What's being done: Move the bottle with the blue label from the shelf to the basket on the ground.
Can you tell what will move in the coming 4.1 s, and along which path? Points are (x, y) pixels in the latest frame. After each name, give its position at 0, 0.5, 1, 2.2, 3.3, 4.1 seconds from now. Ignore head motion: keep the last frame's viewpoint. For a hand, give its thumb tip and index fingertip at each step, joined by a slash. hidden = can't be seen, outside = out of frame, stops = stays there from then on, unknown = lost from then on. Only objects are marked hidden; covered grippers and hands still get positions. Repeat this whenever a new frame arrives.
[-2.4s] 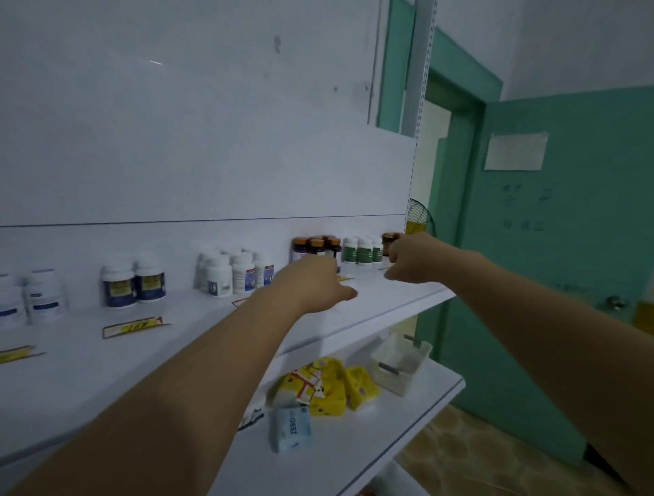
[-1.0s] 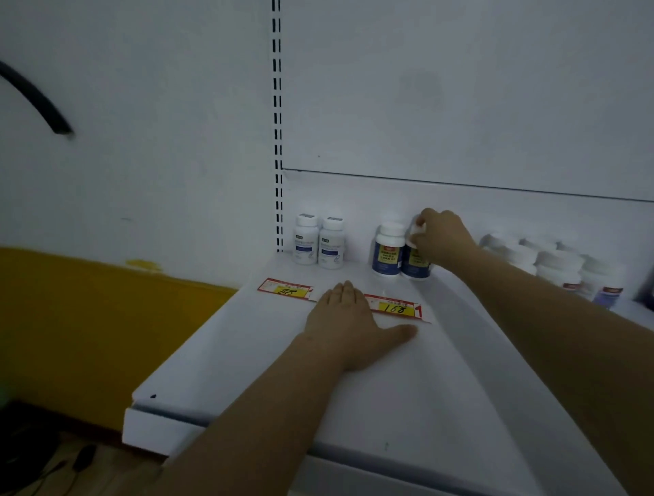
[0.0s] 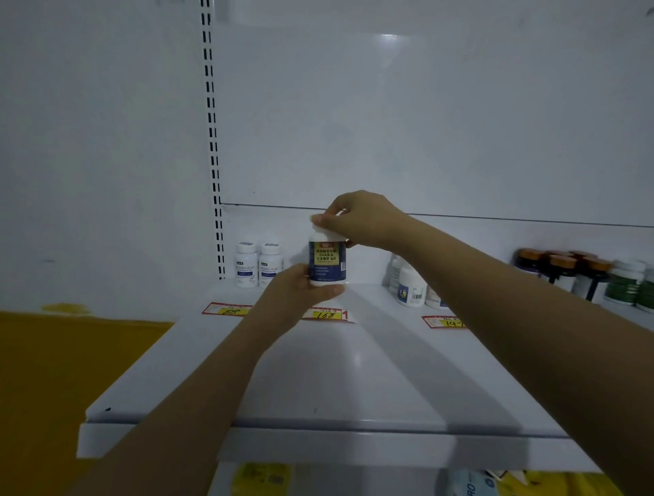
left hand: (341, 283)/(330, 270) (348, 276)/(332, 261) (349, 280)/(337, 259) (350, 278)/(324, 254) (345, 288)/(319, 263) (352, 306)/(327, 280)
right hand: (311, 213)/(325, 221) (317, 210)/(329, 217) (330, 220)/(335, 216) (332, 225)/(329, 223) (327, 238)/(324, 227) (341, 235)/(346, 226)

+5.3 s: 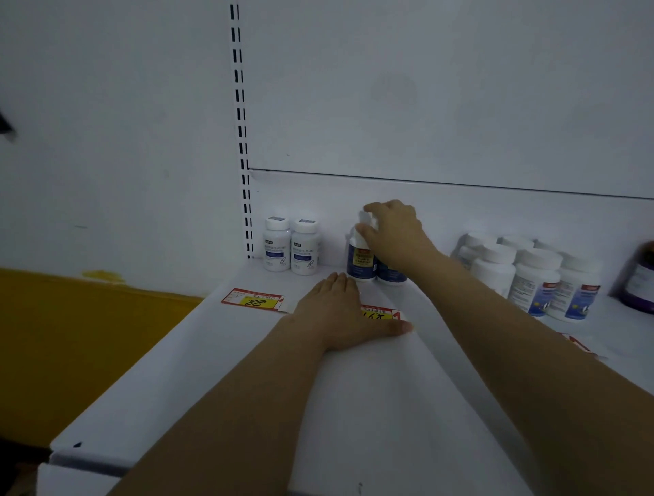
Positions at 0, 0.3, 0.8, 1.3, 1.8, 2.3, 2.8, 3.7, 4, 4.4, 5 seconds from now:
bottle with blue and yellow label: (361, 254) (356, 255) (383, 242) (391, 254) (395, 250) (397, 245) (391, 245) (389, 243) (382, 244) (370, 237) (389, 258)
left hand: (407, 324)/(353, 270) (407, 323)/(352, 270) (398, 278)/(373, 249) (406, 293)/(388, 264) (410, 283)/(390, 258) (408, 284)/(392, 255) (409, 287)/(392, 255) (402, 283)/(374, 255) (393, 282)/(375, 242) (372, 260)/(360, 216) (401, 249)/(395, 257)
right hand: (360, 219)/(367, 204) (354, 231)/(355, 216) (376, 199)/(378, 192) (398, 210)/(390, 216) (399, 213)/(397, 205) (400, 217)/(397, 197) (401, 211)/(391, 198) (393, 216)/(384, 221) (388, 220)/(385, 204) (364, 256)/(375, 212) (391, 210)/(387, 234)

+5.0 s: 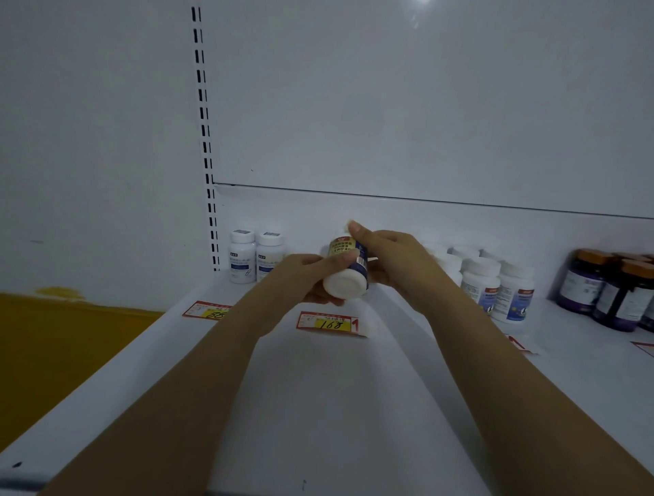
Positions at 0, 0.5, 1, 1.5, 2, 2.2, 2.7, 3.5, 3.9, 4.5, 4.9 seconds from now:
bottle with blue and yellow label: (345, 267) (330, 261) (327, 259) stops
white bottle with light blue label: (450, 269) (450, 269) (450, 269) (450, 269) (450, 269) (450, 269) (454, 292) (497, 262) (497, 265) (502, 265) (535, 274)
left hand: (352, 259)/(350, 266) (343, 286)/(324, 254) (355, 305)/(327, 274) (360, 330)/(316, 285) (414, 331)/(368, 273) (488, 346)/(430, 286) (510, 355)/(442, 299) (501, 297)/(469, 264) (491, 306)/(475, 276) (476, 314)/(442, 281) (477, 324)/(440, 297)
right hand: (346, 222)/(345, 245) (334, 237)/(338, 221) (324, 237)/(331, 232) (330, 242)/(334, 228) (455, 229)/(447, 218) (452, 242)/(447, 229) (436, 257)/(429, 241) (493, 228)/(481, 223) (491, 236)/(476, 219) (492, 229)/(481, 215) (506, 244)/(497, 223)

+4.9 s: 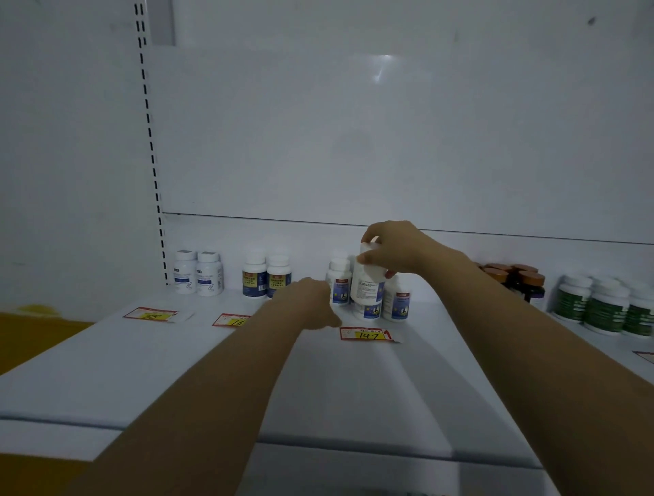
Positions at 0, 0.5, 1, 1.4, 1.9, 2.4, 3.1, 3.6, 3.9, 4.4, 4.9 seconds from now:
white bottle with light blue label: (369, 276) (228, 266) outside outside outside outside outside outside outside outside hidden
left hand: (342, 317)/(324, 298) (221, 316)/(203, 299) outside outside outside outside outside outside outside outside outside
right hand: (357, 255)/(361, 240) (213, 240)/(225, 228) outside outside outside outside outside outside outside outside outside

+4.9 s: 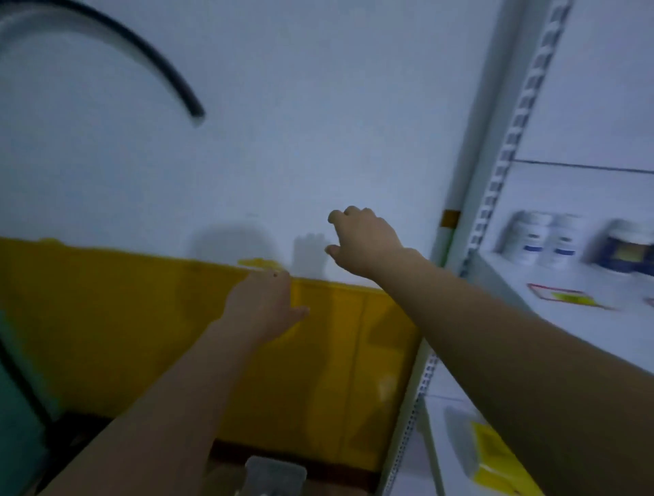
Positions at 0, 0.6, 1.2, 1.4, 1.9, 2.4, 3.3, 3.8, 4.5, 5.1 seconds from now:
left hand: (312, 304)/(286, 278) outside unknown
right hand: (325, 240)/(331, 216) outside unknown

